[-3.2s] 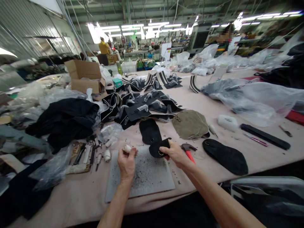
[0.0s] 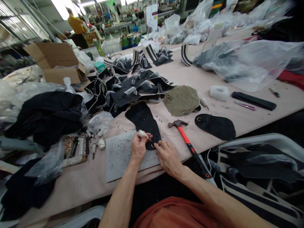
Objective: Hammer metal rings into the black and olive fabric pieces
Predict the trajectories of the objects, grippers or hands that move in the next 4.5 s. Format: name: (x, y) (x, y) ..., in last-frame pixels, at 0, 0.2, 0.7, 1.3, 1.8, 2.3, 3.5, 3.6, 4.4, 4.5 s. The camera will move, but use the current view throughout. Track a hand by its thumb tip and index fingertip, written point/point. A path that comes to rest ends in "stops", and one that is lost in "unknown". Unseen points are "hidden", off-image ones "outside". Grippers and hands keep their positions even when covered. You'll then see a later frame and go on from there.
red and black claw hammer: (191, 148) (191, 148) (191, 148) (189, 144) (196, 131) (179, 122) (191, 137) stops
white-handled punch tool: (143, 134) (143, 133) (143, 133) (150, 135) (150, 134) (151, 135) (150, 135) (149, 136) (125, 138) (122, 138)
black fabric piece with ring: (149, 130) (149, 130) (150, 130) (149, 129) (149, 129) (149, 129) (149, 129) (147, 129) (147, 127) (142, 121)
left hand: (147, 134)/(144, 133) (147, 133)/(145, 133) (148, 133)/(146, 134) (154, 138)/(153, 135) stops
right hand: (159, 152)/(153, 144) (159, 152)/(154, 144) (159, 152)/(154, 144) (182, 143)/(184, 138) (193, 130)/(194, 137) (178, 129)/(183, 133) (167, 133)/(168, 132) (156, 135)/(158, 136) (157, 127)/(157, 131) (150, 119)/(152, 123)

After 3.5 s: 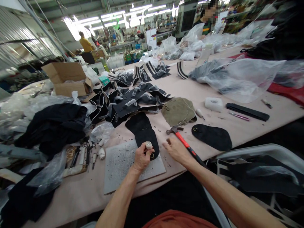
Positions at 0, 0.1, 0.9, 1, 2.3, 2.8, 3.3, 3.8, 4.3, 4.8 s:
white-handled punch tool: (149, 146) (148, 146) (125, 148) (122, 149) (125, 144) (124, 146) (128, 144) (105, 149) (134, 140) (138, 141)
black fabric piece with ring: (147, 139) (146, 139) (146, 138) (141, 132) (137, 123) stops
black fabric piece with ring: (212, 137) (212, 137) (212, 137) (212, 137) (211, 134) (143, 139) (144, 149) (136, 123) (146, 141) (146, 140)
right hand: (165, 143)/(166, 143) (154, 146)/(157, 146) (155, 138)/(155, 141) (149, 130)/(150, 133) (198, 127)/(194, 127) (155, 144)/(156, 145) (150, 158)/(150, 158) (141, 126)/(143, 127) (150, 151)/(151, 152) (153, 158)/(150, 155)

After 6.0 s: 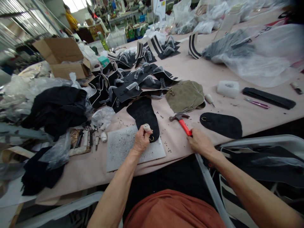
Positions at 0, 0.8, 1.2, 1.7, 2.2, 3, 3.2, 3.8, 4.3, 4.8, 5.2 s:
red and black claw hammer: (191, 135) (172, 118) (174, 122) (183, 128) (190, 136) stops
white-handled punch tool: (147, 128) (148, 129) (149, 129) (148, 130) (147, 129) (120, 130) (122, 131) stops
black fabric piece with ring: (148, 124) (148, 124) (148, 124) (148, 124) (146, 122) (140, 105) (138, 93) (137, 108) stops
black fabric piece with ring: (222, 125) (222, 125) (222, 125) (222, 125) (222, 125) (222, 125) (222, 125) (222, 125) (222, 119) (164, 111) (148, 125)
right hand: (188, 137)/(189, 134) (168, 123)/(175, 127) (170, 131)/(175, 133) (181, 128)/(183, 134) (150, 134)/(155, 130) (143, 107)/(148, 106) (138, 94)/(142, 94) (156, 107)/(158, 107) (205, 115)/(200, 114) (175, 106)/(177, 107) (153, 136)/(153, 139)

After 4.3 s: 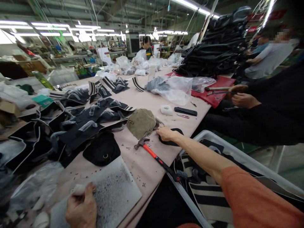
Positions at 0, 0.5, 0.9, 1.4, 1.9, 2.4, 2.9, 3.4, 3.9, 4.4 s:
red and black claw hammer: (156, 158) (156, 158) (156, 158) (156, 158) (156, 158) (156, 158) (156, 168) (136, 166) (140, 150) (151, 159)
white-handled punch tool: (80, 190) (80, 193) (81, 193) (106, 177) (109, 176) (115, 176) (118, 175) stops
black fabric piece with ring: (172, 137) (126, 150) (114, 171) (114, 171) (116, 169) stops
left hand: (88, 183)/(85, 193) (89, 187)/(86, 194) (89, 189)/(87, 193) (113, 176)/(110, 173) (114, 175)/(113, 174) (120, 177)/(119, 175) (121, 178)/(121, 175) stops
right hand: (162, 136)/(158, 136) (136, 140)/(137, 141) (124, 181)/(124, 185) (130, 182)/(129, 180) (130, 192)/(124, 185) (141, 175)/(137, 169) (149, 163)/(150, 168) (138, 168)/(147, 170) (137, 163)/(143, 166) (152, 157)/(155, 163)

